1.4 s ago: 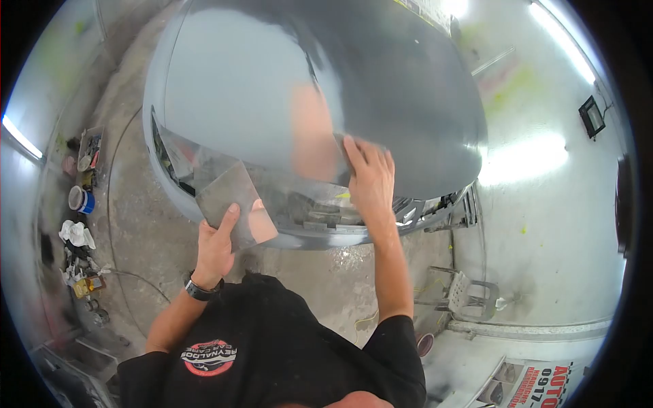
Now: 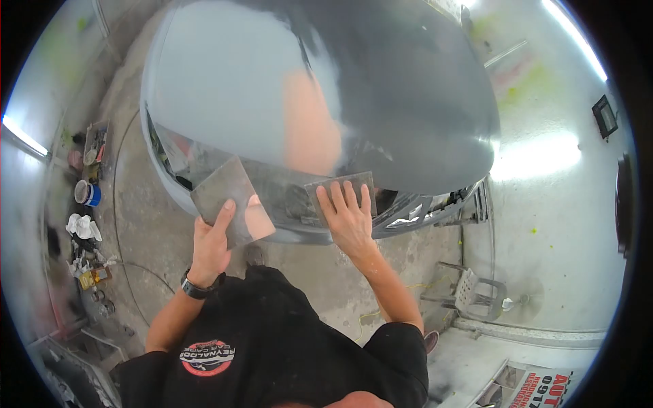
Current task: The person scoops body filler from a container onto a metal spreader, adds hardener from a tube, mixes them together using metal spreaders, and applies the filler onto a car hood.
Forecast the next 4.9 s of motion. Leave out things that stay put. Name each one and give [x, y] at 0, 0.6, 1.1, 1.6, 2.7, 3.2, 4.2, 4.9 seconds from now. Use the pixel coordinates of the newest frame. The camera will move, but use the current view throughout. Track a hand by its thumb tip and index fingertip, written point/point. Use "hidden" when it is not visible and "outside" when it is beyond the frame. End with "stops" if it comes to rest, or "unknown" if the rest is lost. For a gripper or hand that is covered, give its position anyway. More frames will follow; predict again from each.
large metal spreader with pink filler: [233, 202] [215, 206] [232, 204] [231, 204] [202, 203] [218, 199] [217, 204] [205, 210]
dark metal spreader: [341, 198] [320, 88] [340, 169] [331, 207] [316, 78] [334, 142] [299, 231] [322, 104]
left hand: [229, 203]/[233, 193] [210, 208]/[215, 202] [229, 205]/[233, 196] [225, 206]/[231, 197] [196, 210]/[199, 194] [212, 204]/[220, 198] [208, 203]/[216, 195] [200, 211]/[207, 201]
right hand: [333, 205]/[324, 182] [319, 93]/[303, 81] [334, 184]/[316, 163] [321, 220]/[310, 198] [324, 82]/[302, 74] [333, 152]/[312, 134] [305, 242]/[280, 219] [324, 115]/[301, 94]

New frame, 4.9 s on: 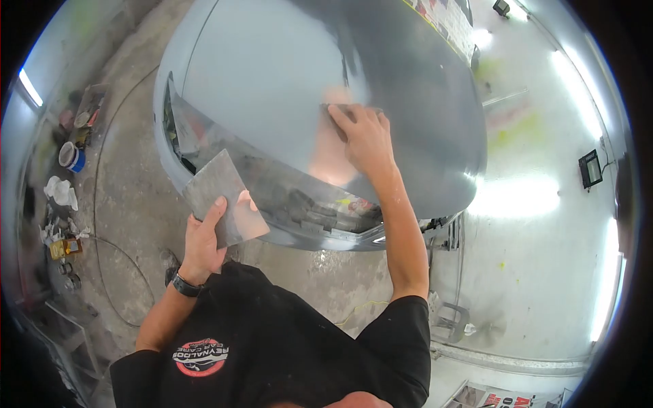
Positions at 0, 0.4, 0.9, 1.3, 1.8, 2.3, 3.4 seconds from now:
large metal spreader with pink filler: [225, 199] [233, 198] [234, 199] [217, 210] [120, 283] [129, 313] [140, 300]
dark metal spreader: [351, 120] [345, 176] [349, 197] [327, 231] [290, 249] [408, 105] [335, 228]
left hand: [220, 200]/[226, 190] [230, 199]/[236, 189] [231, 200]/[238, 191] [209, 208]/[215, 198] [127, 277]/[126, 279] [130, 309]/[130, 314] [128, 287]/[133, 289]
right hand: [350, 131]/[334, 107] [337, 186]/[325, 161] [339, 208]/[331, 185] [316, 240]/[316, 216] [286, 261]/[275, 241] [410, 122]/[397, 101] [347, 239]/[334, 216]

